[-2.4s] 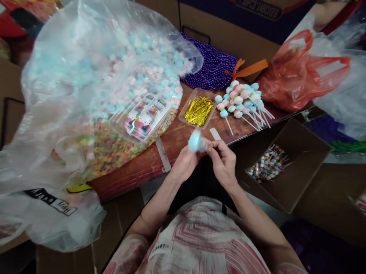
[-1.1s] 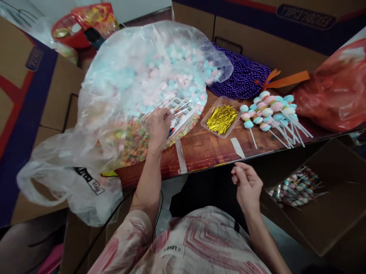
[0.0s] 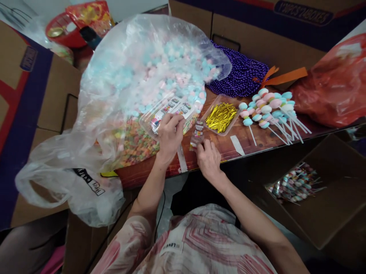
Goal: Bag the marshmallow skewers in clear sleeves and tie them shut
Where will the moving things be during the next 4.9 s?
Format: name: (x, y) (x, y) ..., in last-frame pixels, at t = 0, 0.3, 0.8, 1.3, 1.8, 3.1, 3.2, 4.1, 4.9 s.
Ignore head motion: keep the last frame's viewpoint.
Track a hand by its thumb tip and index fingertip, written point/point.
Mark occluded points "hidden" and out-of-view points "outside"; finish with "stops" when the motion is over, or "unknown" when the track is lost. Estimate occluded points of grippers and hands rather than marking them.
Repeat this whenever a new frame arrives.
clear printed sleeve: (198, 135) (199, 137) (209, 144) (215, 150) (220, 147) (213, 139) (214, 139) (215, 139) (214, 135)
marshmallow skewer with blue ends: (245, 114) (245, 114) (245, 114) (245, 114) (245, 114) (247, 153) (245, 155) (229, 152) (218, 140)
left hand: (183, 120)/(187, 120) (196, 141)/(197, 149) (219, 144)/(215, 144) (217, 145)/(216, 152) (222, 141)/(218, 144) (213, 130)/(209, 133) (215, 131)/(210, 134) (221, 140)/(217, 139) (224, 143)/(220, 141)
right hand: (197, 148)/(197, 146) (207, 146)/(200, 146) (226, 154)/(228, 143) (229, 154)/(229, 165) (235, 151)/(236, 167) (262, 169)/(258, 171) (262, 170)/(258, 172) (244, 167)/(237, 168) (225, 156)/(223, 163)

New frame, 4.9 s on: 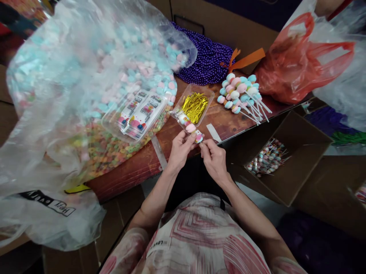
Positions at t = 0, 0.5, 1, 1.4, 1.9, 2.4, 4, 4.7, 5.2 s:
clear printed sleeve: (188, 125) (181, 129) (182, 126) (180, 129) (180, 127) (183, 125) (166, 117) (176, 116) (192, 118)
marshmallow skewer with blue ends: (192, 129) (187, 136) (186, 131) (186, 135) (185, 134) (185, 128) (163, 118) (174, 117) (190, 121)
gold twist tie: hidden hidden hidden hidden hidden hidden hidden (172, 133) (180, 133)
left hand: (198, 132)/(195, 130) (180, 124)/(182, 127) (191, 131)/(191, 130) (184, 126)/(186, 131) (183, 125)/(186, 130) (191, 131)/(194, 133) (170, 131)/(170, 137) (176, 131)/(172, 132) (186, 133)/(184, 138)
right hand: (201, 144)/(201, 152) (199, 149)/(199, 157) (195, 145)/(195, 153) (198, 147)/(199, 154) (195, 149)/(195, 156) (195, 142)/(196, 151) unknown

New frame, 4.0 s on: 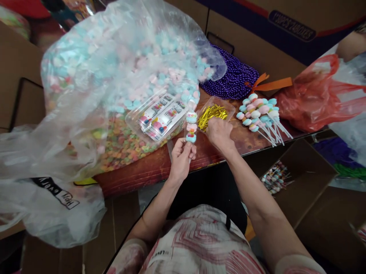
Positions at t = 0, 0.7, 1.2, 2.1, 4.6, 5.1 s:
clear printed sleeve: (191, 126) (200, 126) (215, 131) (223, 142) hidden hidden
marshmallow skewer with blue ends: (191, 128) (200, 127) (214, 134) (222, 143) hidden hidden
gold twist tie: hidden (192, 142) (200, 144) (213, 156) hidden hidden
clear printed sleeve: hidden hidden hidden hidden (183, 129) (218, 147)
left hand: (194, 141)/(190, 145) (197, 141)/(191, 141) (208, 145)/(203, 149) (217, 156)/(212, 155) (186, 120)/(184, 127) (214, 140)/(213, 143)

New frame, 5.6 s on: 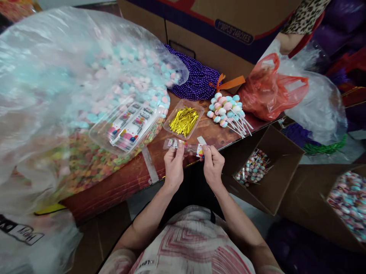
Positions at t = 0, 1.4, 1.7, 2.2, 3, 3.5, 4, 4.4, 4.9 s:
clear printed sleeve: (184, 147) (175, 137) (175, 137) (176, 138) (178, 140) (180, 140) (178, 139) (175, 138) (175, 135)
pink and blue marshmallow skewer: hidden (208, 141) (209, 145) (208, 144) (204, 150) (200, 151) (192, 148) (189, 152) (185, 147)
left hand: (184, 142)/(186, 146) (171, 131)/(173, 135) (174, 133)/(172, 137) (173, 133)/(171, 138) (176, 133)/(174, 135) (177, 135)/(177, 136) (176, 134)/(176, 135) (179, 136)/(182, 137) (184, 140)/(187, 143)
right hand: (204, 147)/(203, 159) (228, 152)/(224, 154) (231, 154)/(228, 157) (229, 154)/(226, 156) (223, 159)/(221, 161) (219, 161)/(216, 165) (207, 164)/(205, 166) (202, 167)/(199, 173) (196, 165)/(193, 168)

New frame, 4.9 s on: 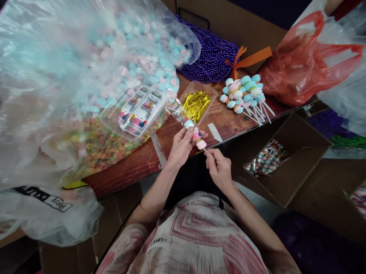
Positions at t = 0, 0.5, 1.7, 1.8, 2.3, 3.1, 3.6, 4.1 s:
clear printed sleeve: (186, 121) (190, 125) (186, 128) (185, 128) (164, 125) (168, 120) (190, 120) (200, 121)
pink and blue marshmallow skewer: (196, 134) (193, 129) (184, 127) (184, 127) (163, 125) (168, 121) (190, 121) (200, 122)
gold twist tie: hidden hidden hidden hidden hidden (191, 110) (179, 137) (186, 136)
left hand: (195, 126)/(198, 130) (202, 131)/(204, 136) (197, 136)/(199, 136) (197, 136)/(199, 137) (176, 136)/(180, 131) (172, 131)/(172, 132) unknown
right hand: (207, 153)/(204, 157) (204, 149)/(200, 152) (199, 149)/(200, 159) (198, 149)/(200, 158) (180, 140)/(183, 152) (190, 99)/(189, 103) (186, 139)/(186, 142) (192, 137)/(197, 143)

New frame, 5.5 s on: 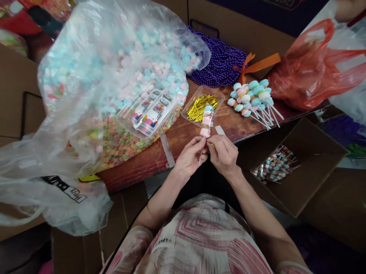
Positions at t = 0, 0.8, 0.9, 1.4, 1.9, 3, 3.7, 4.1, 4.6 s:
clear printed sleeve: (207, 121) (220, 133) (239, 142) hidden hidden hidden hidden hidden hidden
pink and blue marshmallow skewer: (207, 121) (220, 133) (239, 142) hidden hidden hidden hidden hidden hidden
gold twist tie: (211, 144) (223, 157) (230, 161) hidden hidden hidden hidden hidden hidden
clear printed sleeve: hidden hidden hidden hidden (155, 85) (214, 133) (203, 135) (203, 129) (195, 128)
left hand: (209, 138)/(204, 141) (229, 155)/(226, 156) (224, 149)/(222, 153) (151, 108)/(153, 110) (157, 104)/(156, 107) (212, 133)/(207, 138) (199, 129)/(194, 132) (194, 121)/(191, 128) (185, 120)/(185, 126)
right hand: (208, 142)/(203, 145) (218, 163)/(215, 169) (227, 163)/(224, 166) (262, 152)/(259, 154) (226, 151)/(226, 148) (215, 138)/(213, 142) (219, 135)/(216, 151) (246, 109)/(241, 119) (258, 121)/(252, 125)

